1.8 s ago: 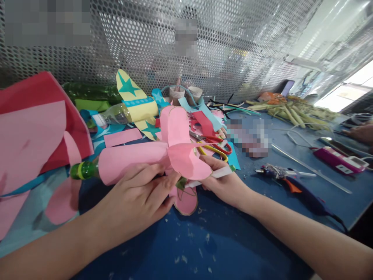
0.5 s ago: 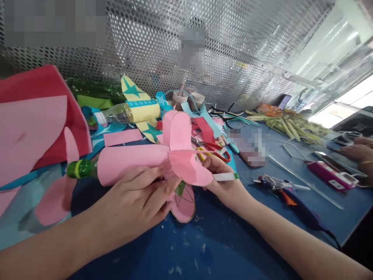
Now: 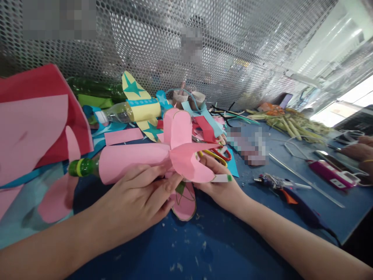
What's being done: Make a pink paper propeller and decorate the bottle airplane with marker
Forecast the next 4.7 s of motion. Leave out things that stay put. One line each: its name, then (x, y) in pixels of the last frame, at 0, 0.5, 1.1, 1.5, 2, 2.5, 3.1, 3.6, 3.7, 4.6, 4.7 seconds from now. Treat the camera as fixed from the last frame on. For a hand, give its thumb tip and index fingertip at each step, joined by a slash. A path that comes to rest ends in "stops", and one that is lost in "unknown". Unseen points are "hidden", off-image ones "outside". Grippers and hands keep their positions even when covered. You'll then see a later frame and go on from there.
left hand: (169, 196)/(180, 179) (168, 197)/(178, 186) (166, 195)/(177, 187) (164, 194)/(180, 183) (165, 195)/(180, 181) (165, 194)/(179, 184) (169, 194)/(180, 183) (168, 195)/(176, 187) (169, 195)/(176, 186) stops
right hand: (190, 179)/(198, 176) (188, 179)/(200, 178) (189, 179)/(202, 177) (190, 179)/(201, 177) (190, 178)/(200, 177) (191, 177)/(202, 176) (197, 171)/(212, 176) (196, 174)/(210, 177) stops

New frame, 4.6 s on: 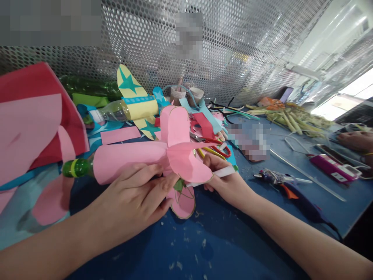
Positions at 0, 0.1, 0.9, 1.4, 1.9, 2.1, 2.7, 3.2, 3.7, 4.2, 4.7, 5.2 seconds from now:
left hand: (166, 193)/(176, 182) (166, 193)/(175, 182) (166, 193)/(175, 187) (164, 193)/(177, 186) (165, 194)/(177, 184) (164, 194)/(177, 184) (166, 193)/(173, 186) (169, 196)/(173, 187) (169, 196)/(174, 186) (166, 195)/(174, 185) (167, 195)/(172, 189) (163, 194)/(175, 188)
right hand: (194, 172)/(208, 176) (194, 172)/(208, 176) (192, 176)/(207, 179) (193, 177)/(207, 181) (191, 179)/(207, 181) (191, 181)/(207, 181) (193, 176)/(208, 179) (194, 171)/(210, 175) (196, 170)/(210, 174) (196, 171)/(210, 176) (195, 172)/(209, 176) (193, 173)/(209, 178)

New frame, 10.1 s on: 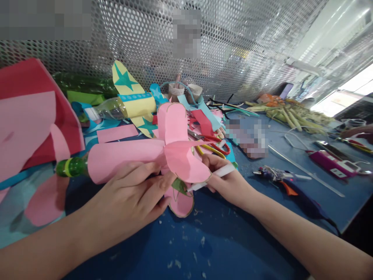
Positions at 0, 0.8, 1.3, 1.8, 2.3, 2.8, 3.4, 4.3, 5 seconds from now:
left hand: (163, 192)/(177, 182) (163, 194)/(173, 186) (166, 194)/(171, 186) (162, 193)/(168, 188) (163, 197)/(166, 193) (162, 194)/(166, 193) (164, 193)/(166, 192) (163, 193)/(169, 188) (166, 195)/(168, 189)

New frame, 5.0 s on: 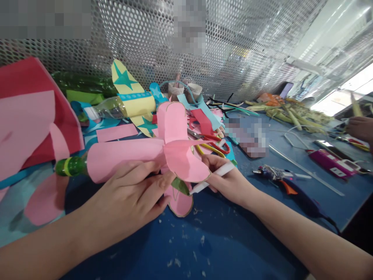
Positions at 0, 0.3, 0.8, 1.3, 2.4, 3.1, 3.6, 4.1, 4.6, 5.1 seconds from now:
white marker with green end: (213, 177) (213, 177) (214, 177) (215, 177) (203, 180) (202, 183) (202, 182) (201, 182) (202, 181) (205, 181)
left hand: (165, 194)/(168, 188) (163, 195)/(166, 191) (163, 193)/(169, 188) (162, 191)/(168, 186) (166, 190)/(173, 179) (163, 190)/(171, 184) (162, 190)/(174, 182) (166, 192)/(174, 180) (168, 191)/(172, 183) (165, 192)/(174, 179)
right hand: (194, 174)/(210, 178) (196, 173)/(211, 177) (198, 172)/(212, 177) (198, 172)/(211, 176) (187, 176)/(201, 179) (185, 175)/(201, 179) (186, 177)/(201, 179) (187, 178)/(201, 179) (189, 176)/(202, 179) (189, 175)/(201, 177)

